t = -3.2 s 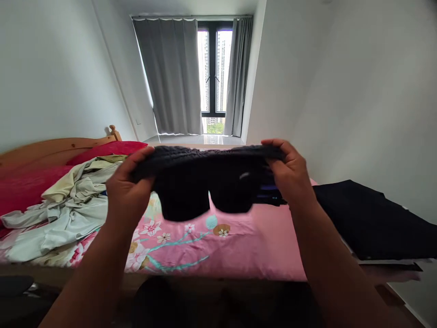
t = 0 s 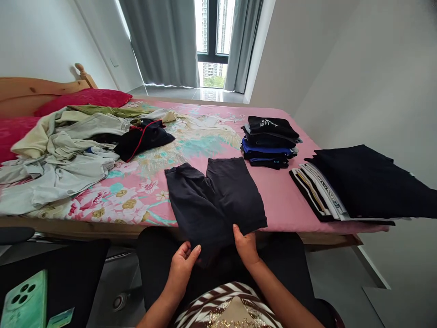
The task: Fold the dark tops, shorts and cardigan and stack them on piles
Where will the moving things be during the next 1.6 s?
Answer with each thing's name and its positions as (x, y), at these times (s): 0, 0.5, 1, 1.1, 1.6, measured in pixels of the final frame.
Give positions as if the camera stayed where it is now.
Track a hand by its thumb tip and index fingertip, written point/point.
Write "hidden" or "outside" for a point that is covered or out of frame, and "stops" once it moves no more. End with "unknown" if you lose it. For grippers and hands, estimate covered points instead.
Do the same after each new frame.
black shorts with white logo: (214, 206) (202, 202) stops
left hand: (201, 245)/(200, 243) (199, 243)/(198, 242) (199, 243)/(199, 243) (198, 243)/(200, 242) (202, 232)/(203, 232)
right hand: (234, 225)/(235, 216) (221, 252)/(202, 227) (215, 243)/(200, 225) (214, 244)/(199, 226) (221, 255)/(218, 267)

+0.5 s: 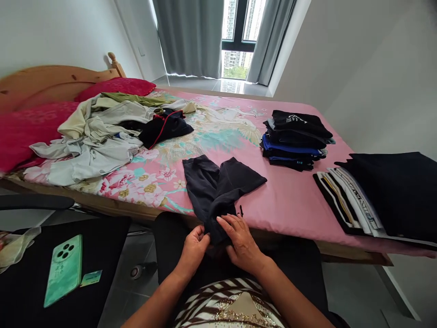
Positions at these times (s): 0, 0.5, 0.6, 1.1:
left hand: (214, 233)/(212, 232) (214, 233)/(213, 233) (214, 233)/(214, 232) (218, 223)/(219, 223)
right hand: (234, 245)/(218, 219) (229, 235)/(215, 216) (228, 236)/(215, 217) (235, 248)/(230, 258)

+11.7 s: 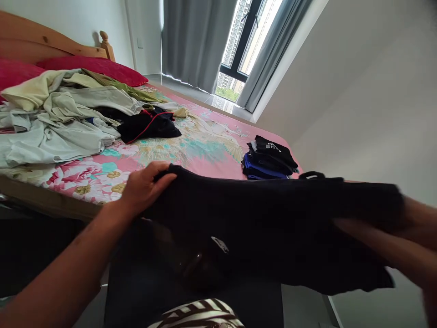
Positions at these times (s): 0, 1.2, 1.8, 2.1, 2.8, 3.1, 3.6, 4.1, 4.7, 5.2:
black shorts with white logo: (266, 226) (220, 197) (219, 195) (218, 197) (219, 198) (215, 197) (212, 201) (215, 200) (211, 199) (210, 193)
left hand: (174, 175)/(170, 169) (221, 169)/(216, 167) (198, 168)/(195, 165) unknown
right hand: (344, 230)/(342, 203) (258, 202)/(258, 199) (258, 202)/(257, 201) (257, 203)/(257, 202) (255, 193)/(259, 187) (217, 172)/(214, 169) (189, 168)/(189, 170) (191, 168)/(191, 168) (188, 169)/(189, 172) (195, 163)/(193, 162)

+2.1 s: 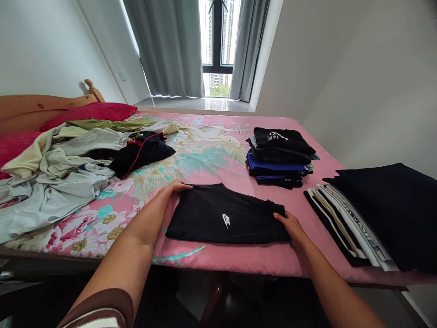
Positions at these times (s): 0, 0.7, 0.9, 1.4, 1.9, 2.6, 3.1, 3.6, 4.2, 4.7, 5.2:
black shorts with white logo: (225, 215) (226, 217) (219, 220) (219, 221) (221, 221) (217, 221) (212, 216) (147, 144) (209, 226) (223, 238) (222, 233)
right hand: (274, 213)/(274, 210) (268, 203)/(271, 193) (213, 191)/(210, 187) (187, 189)/(189, 190) (190, 187)/(191, 187) (187, 190)/(190, 192) (190, 183)/(188, 183) unknown

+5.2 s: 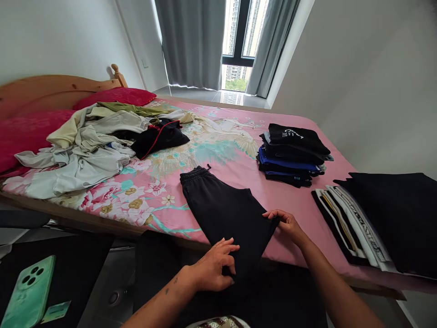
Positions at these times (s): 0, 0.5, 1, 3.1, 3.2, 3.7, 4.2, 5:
black shorts with white logo: (228, 214) (229, 211) (229, 210) (204, 196) (205, 196) (208, 196) (200, 182) (200, 184)
left hand: (230, 284)/(233, 277) (238, 277)/(240, 266) (231, 220)/(240, 216) (200, 206)/(204, 205) (199, 204)/(204, 204) (193, 195)/(190, 194) (177, 176)/(177, 174) (205, 202)/(203, 190)
right hand: (271, 219)/(270, 219) (272, 221)/(271, 218) (280, 242)/(278, 236) (242, 189)/(244, 186) (243, 187)/(245, 185) (226, 181)/(230, 182) (219, 161)/(220, 162) (223, 186)/(224, 179)

